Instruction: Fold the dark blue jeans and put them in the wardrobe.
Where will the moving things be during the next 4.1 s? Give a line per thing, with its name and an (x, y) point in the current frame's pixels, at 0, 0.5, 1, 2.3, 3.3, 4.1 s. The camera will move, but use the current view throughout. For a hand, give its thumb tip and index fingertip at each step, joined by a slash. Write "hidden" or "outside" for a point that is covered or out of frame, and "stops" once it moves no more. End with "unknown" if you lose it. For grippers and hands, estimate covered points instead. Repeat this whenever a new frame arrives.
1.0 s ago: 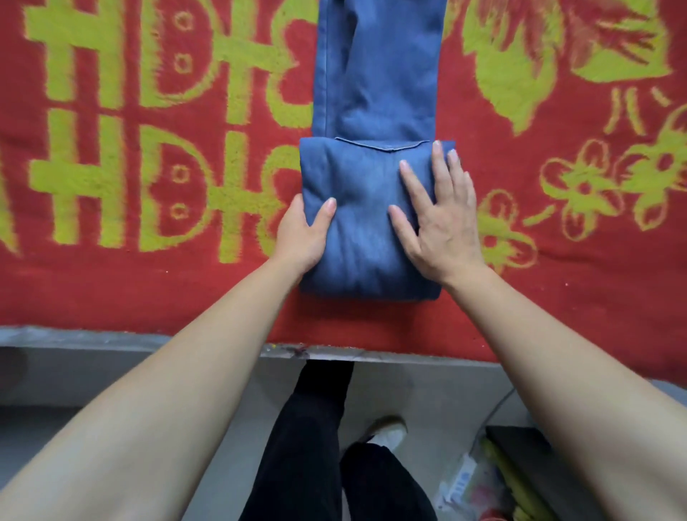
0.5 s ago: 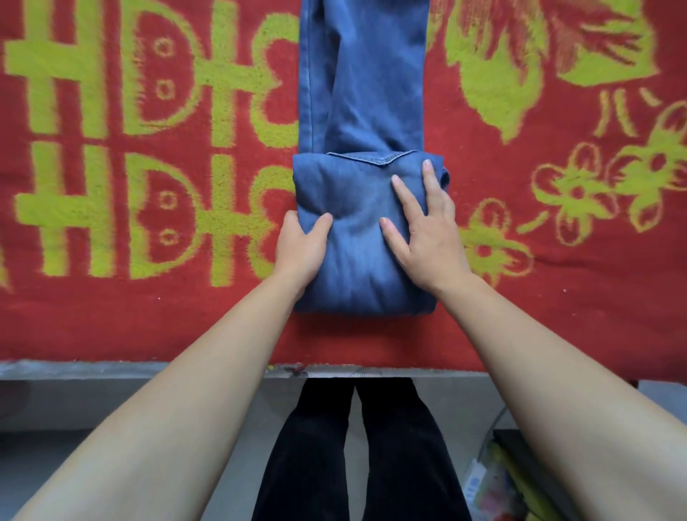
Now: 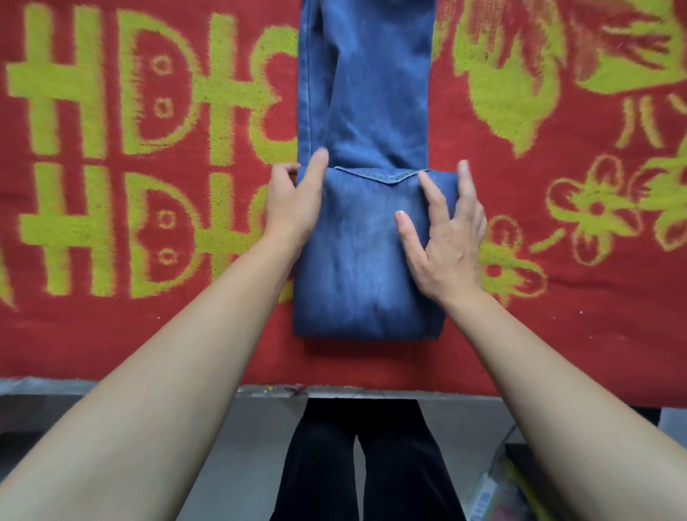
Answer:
dark blue jeans: (367, 209) (367, 190) (368, 204) (372, 266) (376, 313) hidden
left hand: (324, 154)/(308, 170) (311, 128)/(290, 130) outside/(335, 14) (312, 349)/(324, 325) (336, 294)/(330, 264) unknown
right hand: (404, 214)/(427, 176) (394, 148)/(409, 132) outside/(388, 5) (435, 342)/(419, 332) (400, 322)/(407, 251) unknown

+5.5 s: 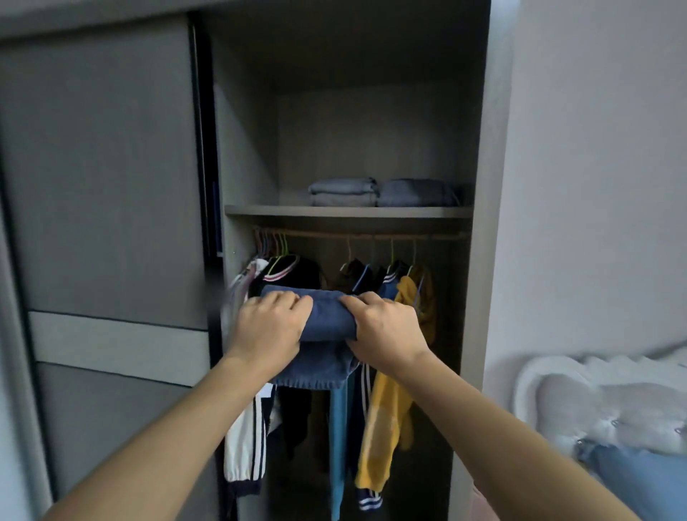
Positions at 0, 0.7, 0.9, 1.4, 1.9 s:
dark blue jeans: (320, 331) (368, 148) (379, 147) (409, 148) (411, 178)
left hand: (276, 337)/(292, 318) (346, 143)/(352, 121) (361, 140)/(365, 120) (394, 155)/(396, 134) (392, 187)/(399, 179)
right hand: (350, 335)/(344, 301) (384, 142)/(384, 121) (391, 140)/(391, 121) (420, 148)/(418, 131) (419, 194)/(417, 175)

